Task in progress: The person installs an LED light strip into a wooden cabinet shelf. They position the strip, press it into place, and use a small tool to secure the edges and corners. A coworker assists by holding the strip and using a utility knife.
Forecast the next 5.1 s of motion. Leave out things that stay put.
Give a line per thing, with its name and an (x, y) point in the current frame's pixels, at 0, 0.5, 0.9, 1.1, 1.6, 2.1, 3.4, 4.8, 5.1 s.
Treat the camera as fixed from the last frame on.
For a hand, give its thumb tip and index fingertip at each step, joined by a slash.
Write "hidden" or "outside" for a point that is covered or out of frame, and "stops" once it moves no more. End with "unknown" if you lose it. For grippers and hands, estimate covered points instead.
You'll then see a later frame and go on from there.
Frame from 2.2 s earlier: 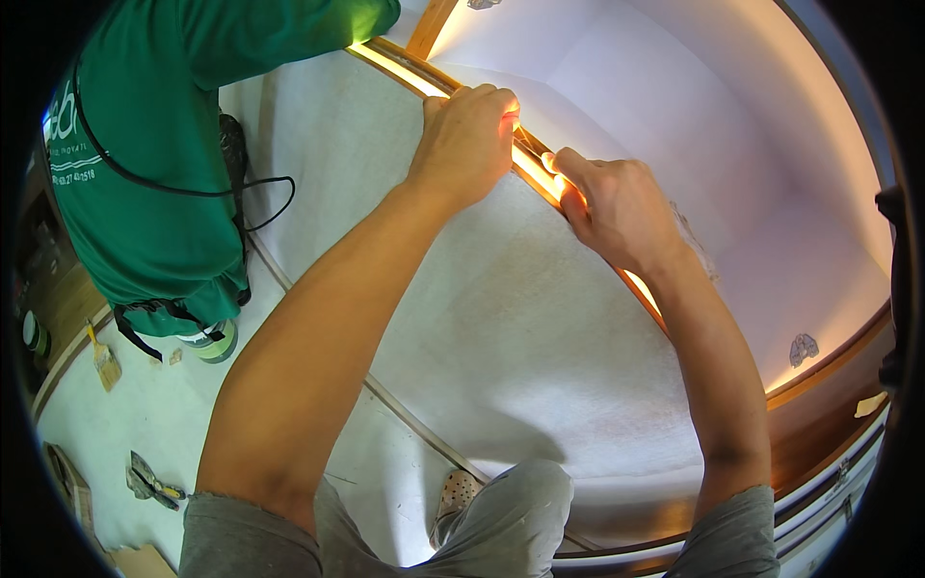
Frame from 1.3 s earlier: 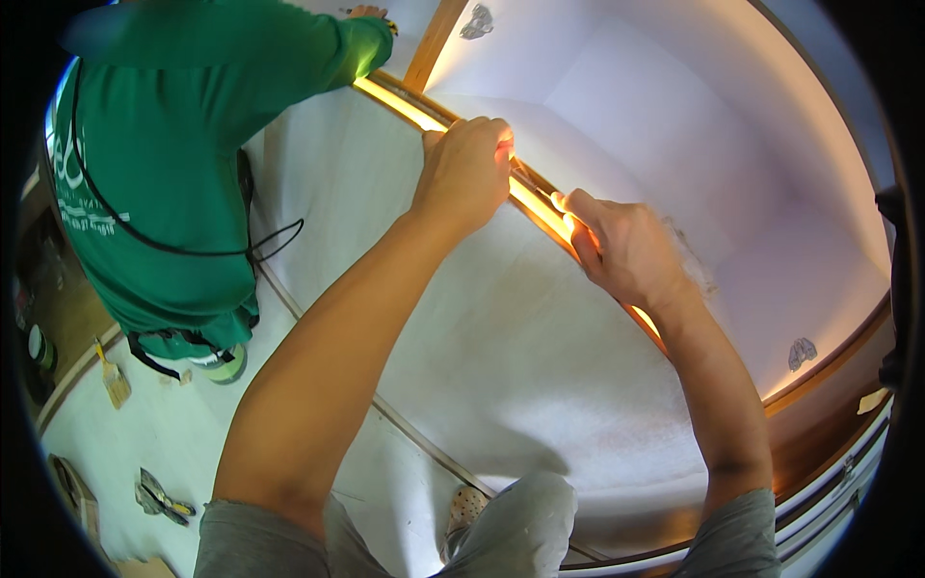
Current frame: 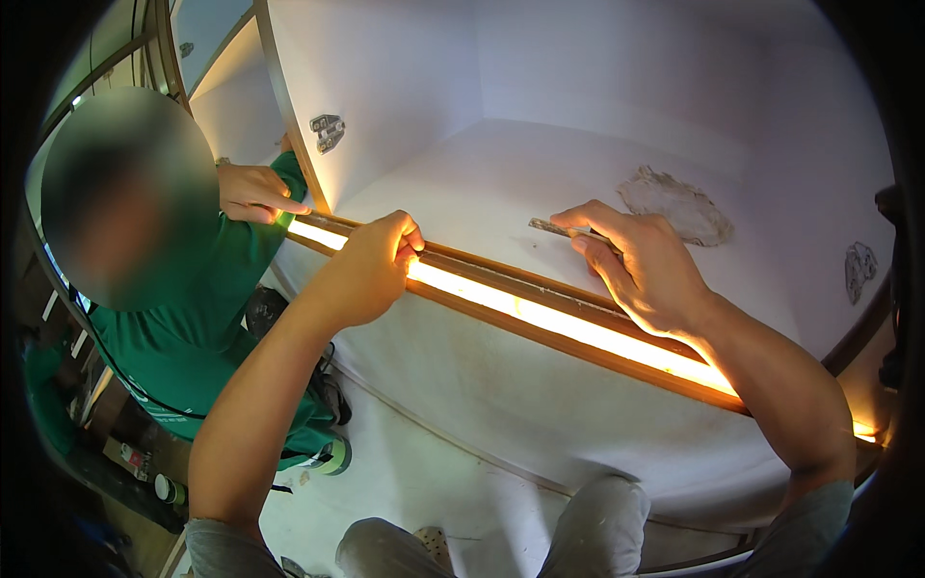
small metal cutter blade: (561, 230) (477, 245) (442, 254) (443, 256) (442, 256) (443, 257) (444, 258) (447, 255) (449, 252)
left hand: (410, 252)/(409, 249) (406, 256)/(403, 256) (407, 265)/(405, 264) (410, 264)/(407, 261) (405, 249)/(407, 245) (401, 255)/(411, 243) (410, 285)/(418, 264) (422, 237)/(422, 238) (421, 235)/(423, 236)
right hand: (581, 242)/(566, 229) (502, 249)/(493, 240) (470, 267)/(468, 254) (477, 271)/(470, 259) (477, 272)/(478, 270) (480, 274)/(483, 272) (481, 272)/(474, 264) (495, 272)/(479, 257) (507, 257)/(475, 246)

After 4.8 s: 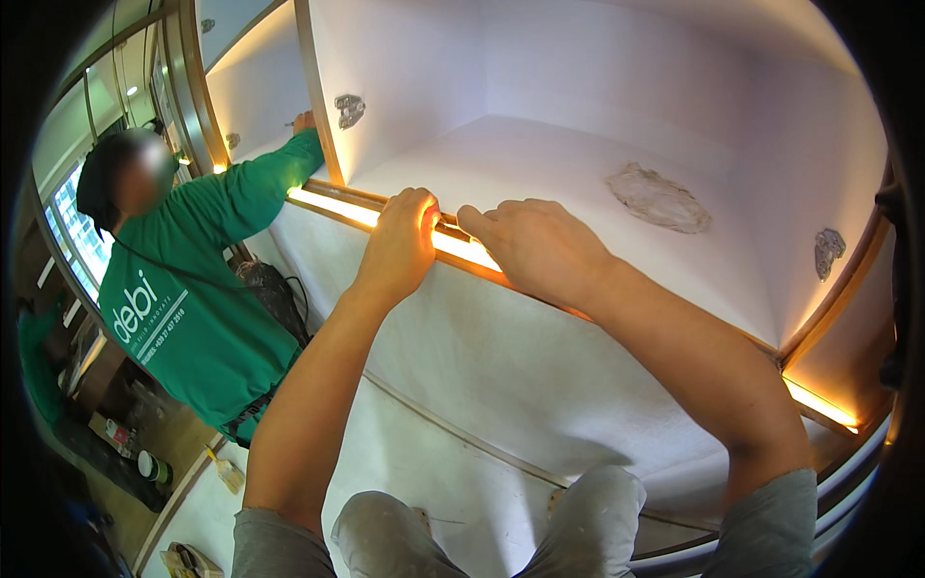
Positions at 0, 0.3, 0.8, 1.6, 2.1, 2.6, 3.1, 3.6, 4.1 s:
small metal cutter blade: (455, 224) (456, 224) (458, 219) (479, 185) (487, 187) (491, 183) (437, 186) (495, 172) (476, 169)
left hand: (432, 210)/(431, 211) (431, 209)/(432, 210) (431, 202)/(431, 207) (416, 300)/(419, 306) (486, 454)/(493, 450) (498, 465)/(486, 460) (502, 459)/(493, 453) (495, 461)/(486, 456) (494, 476)/(482, 471)
right hand: (497, 241)/(484, 228) (507, 230)/(479, 220) (505, 227)/(476, 217) (507, 194)/(492, 181) (509, 197)/(495, 181) (514, 199)/(496, 176) (456, 186)/(449, 175) (504, 172)/(507, 172) (486, 177)/(496, 177)

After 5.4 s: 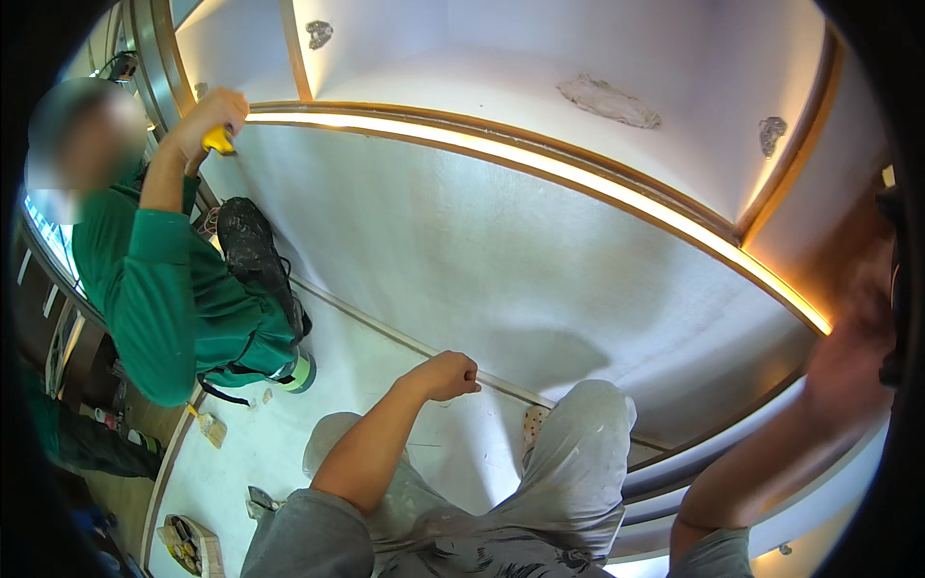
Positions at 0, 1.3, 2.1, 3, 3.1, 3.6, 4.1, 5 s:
left hand: (477, 391)/(463, 389) (467, 375)/(461, 372) (465, 374)/(458, 371) (471, 379)/(462, 377) (471, 379)/(461, 377) (471, 374)/(461, 373) (465, 374)/(458, 370) (463, 369)/(458, 367)
right hand: (890, 237)/(874, 199) (341, 91)/(343, 93) (351, 93)/(351, 92) (353, 98)/(350, 100) (358, 97)/(353, 100) (344, 98)/(344, 98) (342, 85)/(335, 89) (350, 80)/(350, 87)

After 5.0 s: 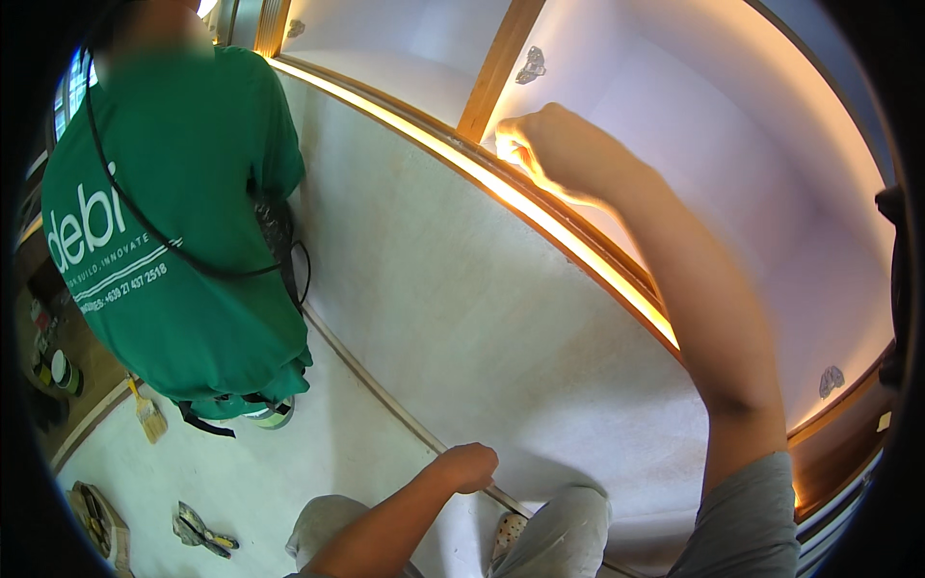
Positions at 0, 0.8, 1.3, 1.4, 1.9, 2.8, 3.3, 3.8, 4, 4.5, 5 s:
small metal cutter blade: (504, 144) (508, 152) (549, 196) (569, 213) (529, 182) (529, 183) (679, 190) (671, 244) (666, 243) (659, 244) (658, 244)
left hand: (489, 484)/(480, 478) (485, 481)/(477, 476) (485, 481)/(475, 476) (484, 480)/(474, 475) (487, 480)/(478, 475) (490, 480)/(479, 475) (490, 481)/(477, 476) (496, 491)/(482, 485) (497, 501)/(485, 494) (486, 502)/(472, 498) (490, 504)/(478, 496)
right hand: (539, 151)/(528, 156) (541, 168)/(516, 163) (588, 212)/(557, 198) (595, 222)/(566, 207) (569, 198)/(543, 184) (564, 203)/(557, 208) (691, 210)/(673, 186) (691, 263)/(673, 241) (680, 260)/(664, 238) (678, 265)/(658, 240) (679, 268)/(657, 242)

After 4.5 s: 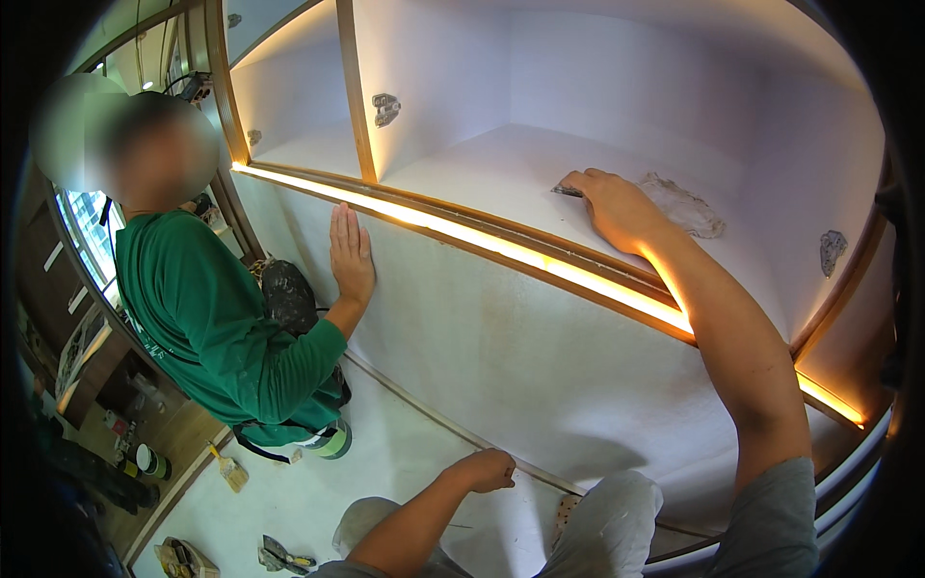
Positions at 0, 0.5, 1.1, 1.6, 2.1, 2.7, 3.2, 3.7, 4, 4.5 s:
small metal cutter blade: (568, 191) (568, 191) (569, 191) (684, 229) (733, 296) (731, 312) (788, 452) (633, 506) (617, 508) (615, 513)
left hand: (512, 485)/(499, 483) (515, 486)/(505, 481) (514, 484)/(503, 480) (517, 320)/(491, 313) (507, 229)/(456, 227) (507, 229)/(449, 230) (484, 223)/(439, 225) (470, 218)/(429, 224) (464, 216)/(425, 223) (461, 206)/(423, 218)
right hand: (596, 200)/(568, 187) (599, 203)/(569, 189) (594, 201)/(569, 190) (671, 274)/(666, 229) (712, 316)/(725, 294) (717, 311)/(735, 313) (772, 413)/(776, 411) (617, 499)/(618, 493) (608, 505)/(606, 500) (606, 505)/(606, 504)

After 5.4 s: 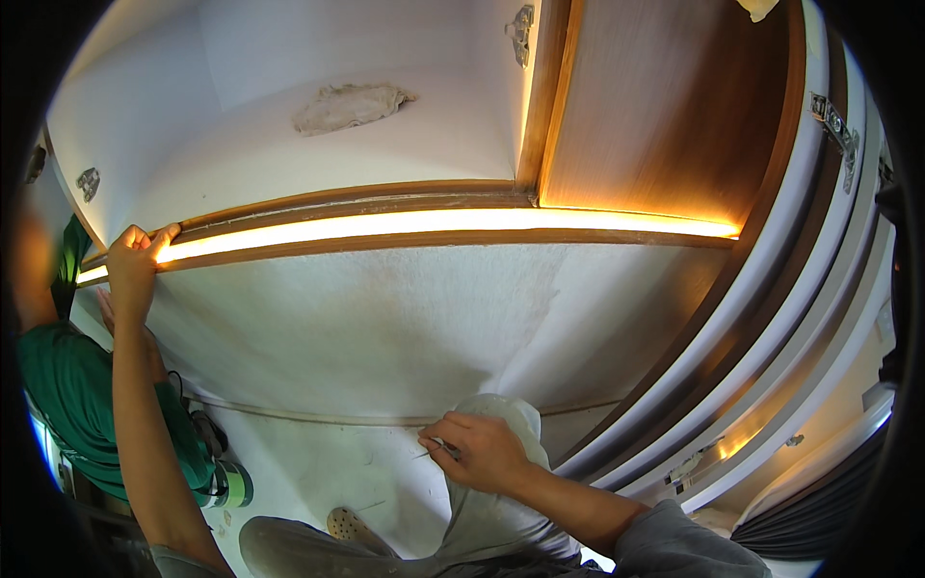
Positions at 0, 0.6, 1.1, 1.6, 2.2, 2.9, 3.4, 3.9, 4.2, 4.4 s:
small metal cutter blade: (447, 448) (449, 447) (448, 443) (448, 444) (455, 439) (458, 435) (281, 224) (208, 213) stops
left hand: (169, 226)/(142, 258) (174, 227)/(145, 258) (177, 229)/(150, 259) (180, 229)/(151, 259) (187, 227)/(156, 257) (180, 262)/(168, 293) (381, 445)/(367, 453) (395, 444)/(379, 449) stops
right hand: (426, 443)/(427, 438) (426, 443)/(429, 437) (428, 443)/(431, 440) (428, 443)/(431, 441) (433, 440)/(433, 436) (437, 437)/(437, 427) (296, 242)/(276, 221) (223, 205)/(210, 201) (221, 206)/(208, 202) (225, 203)/(215, 200)

